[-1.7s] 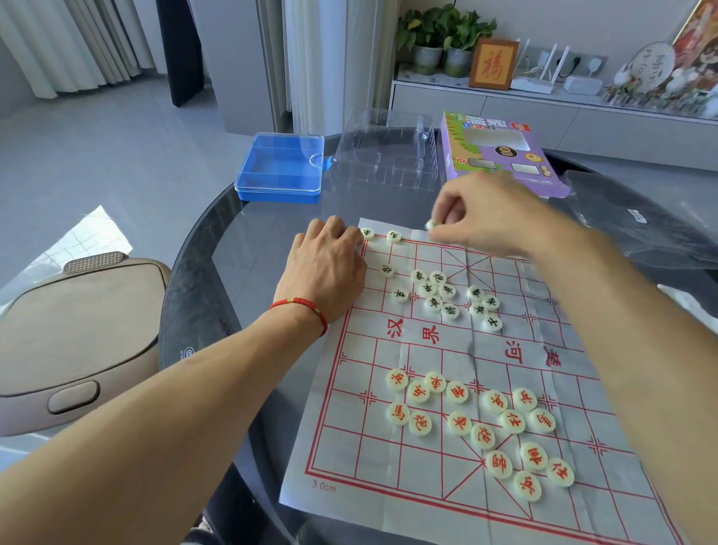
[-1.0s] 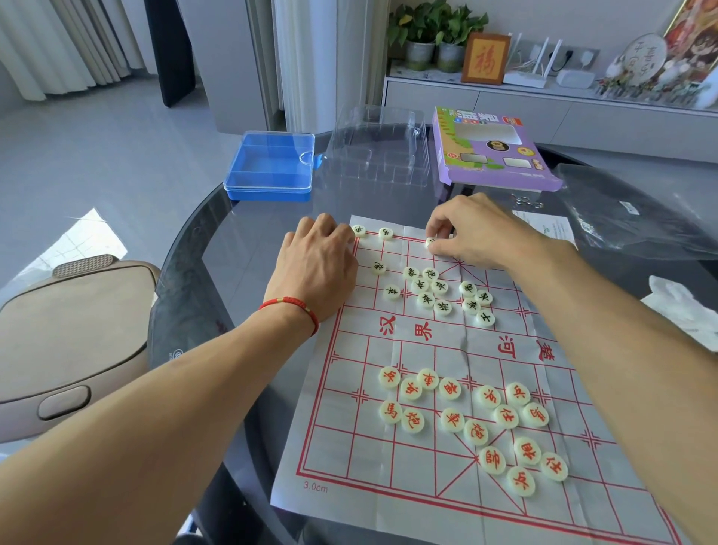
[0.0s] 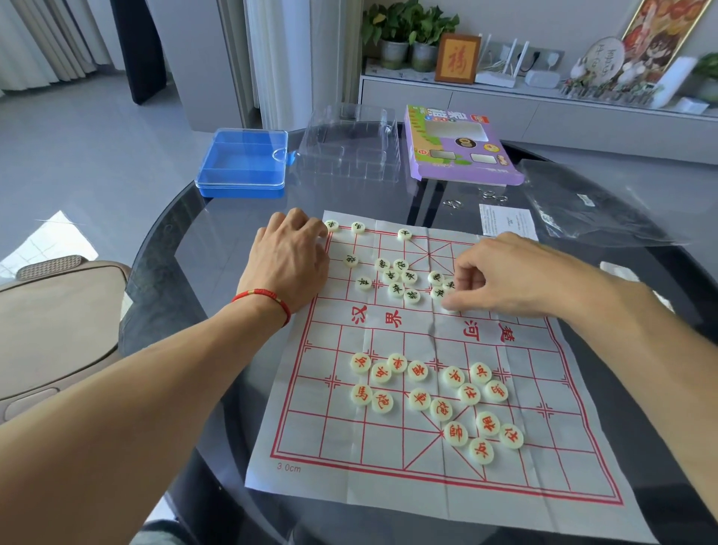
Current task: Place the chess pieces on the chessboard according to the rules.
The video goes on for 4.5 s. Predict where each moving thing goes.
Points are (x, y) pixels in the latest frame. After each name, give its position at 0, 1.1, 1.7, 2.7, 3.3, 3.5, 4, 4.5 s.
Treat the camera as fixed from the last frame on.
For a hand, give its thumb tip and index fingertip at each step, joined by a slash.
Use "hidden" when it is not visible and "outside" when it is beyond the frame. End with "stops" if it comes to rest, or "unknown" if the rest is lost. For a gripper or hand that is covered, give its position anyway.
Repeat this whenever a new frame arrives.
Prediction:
black advisor chess piece: (451, 305) (452, 242) stops
black elephant chess piece: (451, 284) (451, 284) (451, 284) (482, 234) (474, 245) (473, 242) (472, 243) hidden
right hand: (440, 302)/(466, 299) (450, 245)/(449, 222) (453, 239)/(445, 232) (487, 233)/(478, 227) (475, 243)/(472, 240) (480, 240)/(472, 229) (478, 242)/(469, 231) (453, 239)/(451, 235)

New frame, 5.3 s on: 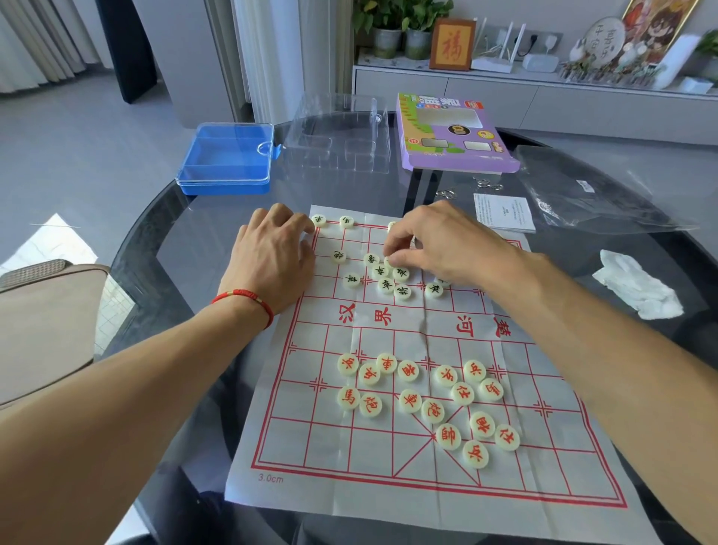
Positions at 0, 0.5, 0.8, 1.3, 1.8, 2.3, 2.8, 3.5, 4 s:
black cannon chess piece: (389, 260) (493, 266) (505, 276) (503, 272) stops
black chariot chess piece: (443, 281) (443, 281) (443, 281) (443, 281) (443, 281) (455, 284) (523, 244) (519, 240) (516, 240)
right hand: (388, 257)/(386, 253) (495, 266)/(503, 268) (515, 266)/(519, 278) (497, 278)/(503, 271) (495, 272)/(500, 259) (453, 286)/(451, 278) (523, 241)/(530, 241) (526, 242)/(523, 236) (521, 238)/(527, 237)

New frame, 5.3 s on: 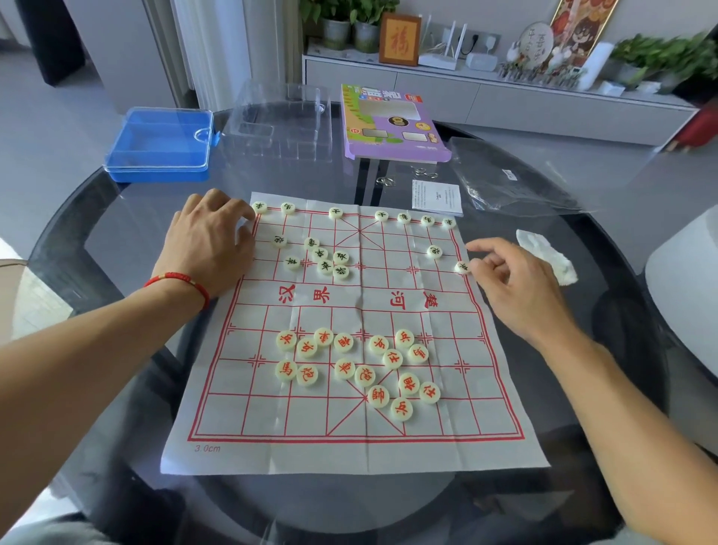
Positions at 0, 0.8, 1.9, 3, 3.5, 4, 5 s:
black general chess piece: (341, 271) (341, 271) (342, 272) (358, 215) stops
black soldier chess piece: (341, 257) (341, 257) (341, 257) (341, 257) (341, 257) (341, 257) (416, 264)
right hand: (474, 260)/(470, 250) (465, 277)/(466, 266) (333, 281)/(355, 263) (355, 216)/(357, 212) (381, 172)/(373, 176) (337, 237)/(338, 240) (417, 268)/(406, 253)

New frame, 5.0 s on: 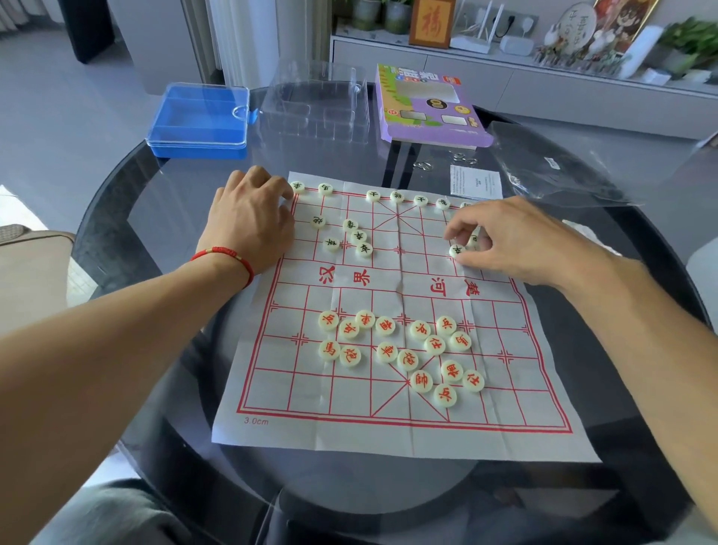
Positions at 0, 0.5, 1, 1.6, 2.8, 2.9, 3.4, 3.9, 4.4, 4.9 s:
black soldier chess piece: (363, 249) (363, 249) (376, 250) (391, 250) hidden hidden hidden hidden hidden hidden
right hand: (458, 255)/(446, 239) (451, 260)/(442, 245) (347, 250)/(378, 243) (384, 255)/(394, 238) (343, 235)/(367, 224) (340, 237)/(366, 228) (350, 241)/(338, 229) (345, 241)/(336, 233) (336, 248)/(348, 233) (336, 243)/(352, 230)

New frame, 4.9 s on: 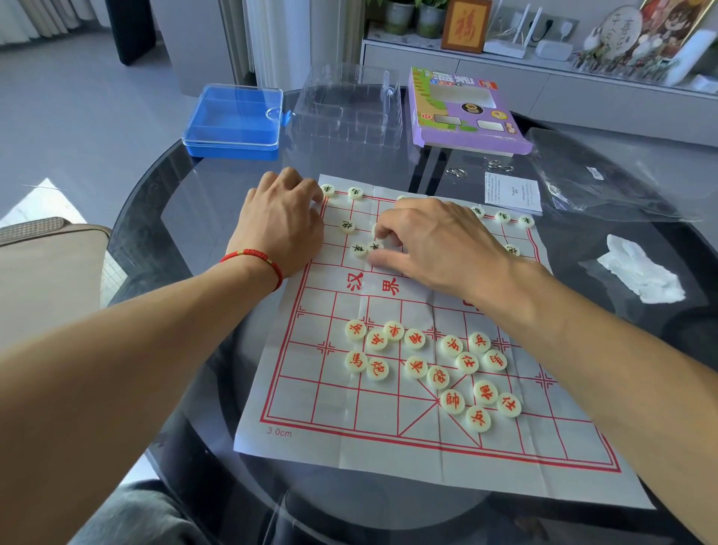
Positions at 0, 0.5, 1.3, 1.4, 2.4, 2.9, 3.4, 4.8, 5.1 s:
black soldier chess piece: (359, 249) (359, 249) (350, 247) (340, 242) (316, 239) stops
black elephant chess piece: hidden hidden hidden hidden hidden (378, 227) (376, 197) stops
left hand: (322, 201)/(321, 188) (322, 200)/(321, 187) (308, 200)/(317, 187) (295, 196)/(313, 189) (296, 201)/(313, 195) (298, 197)/(315, 194) (299, 197)/(316, 195) (300, 200)/(314, 198) (287, 209)/(308, 201)
right hand: (366, 250)/(383, 236) (372, 245)/(379, 237) (337, 249)/(343, 237) (327, 240)/(337, 230) (322, 215)/(327, 205) (373, 228)/(374, 219) (382, 194)/(371, 175) (440, 195)/(438, 200) (539, 302)/(529, 302)

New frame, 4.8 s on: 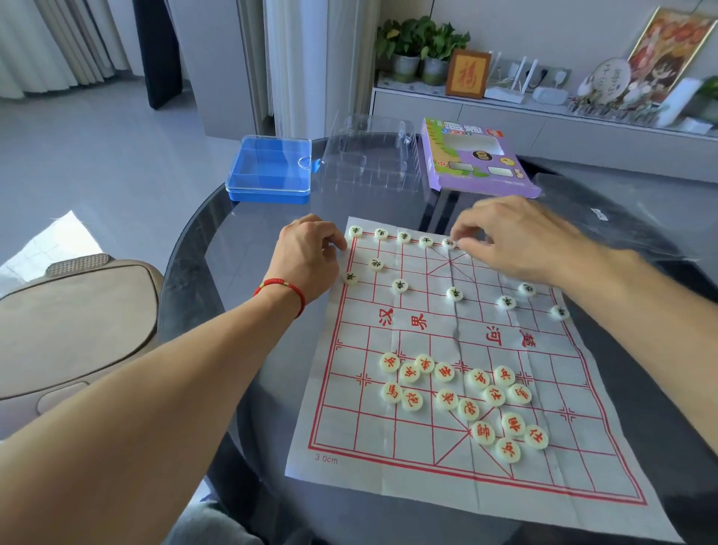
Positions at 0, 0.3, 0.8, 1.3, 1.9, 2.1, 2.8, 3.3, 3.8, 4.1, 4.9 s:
red horse chess piece: (518, 394) (518, 394) (518, 394) (518, 394) (525, 395) (572, 440) (591, 490) (596, 499) (594, 504) hidden hidden
red advisor chess piece: (536, 437) (536, 437) (536, 437) (536, 437) (536, 437) (536, 437) (536, 437) (536, 437) (533, 441) (545, 465) (515, 488)
left hand: (332, 240)/(344, 238) (321, 249)/(340, 242) (342, 320)/(352, 309) (356, 325)/(371, 307) (464, 381)/(452, 347) (465, 382)/(453, 345) (462, 387)/(438, 348) (460, 385)/(435, 351) (445, 391)/(441, 350) (436, 382)/(439, 343) (428, 380)/(432, 339)
right hand: (463, 238)/(460, 242) (561, 338)/(551, 338) (577, 398)/(553, 363) (562, 397)/(543, 373) (515, 392)/(531, 387) (571, 442)/(566, 430) (590, 502)/(587, 480) (595, 517)/(586, 478) (521, 450)/(517, 421) (540, 473)/(526, 449) (511, 473)/(497, 436)

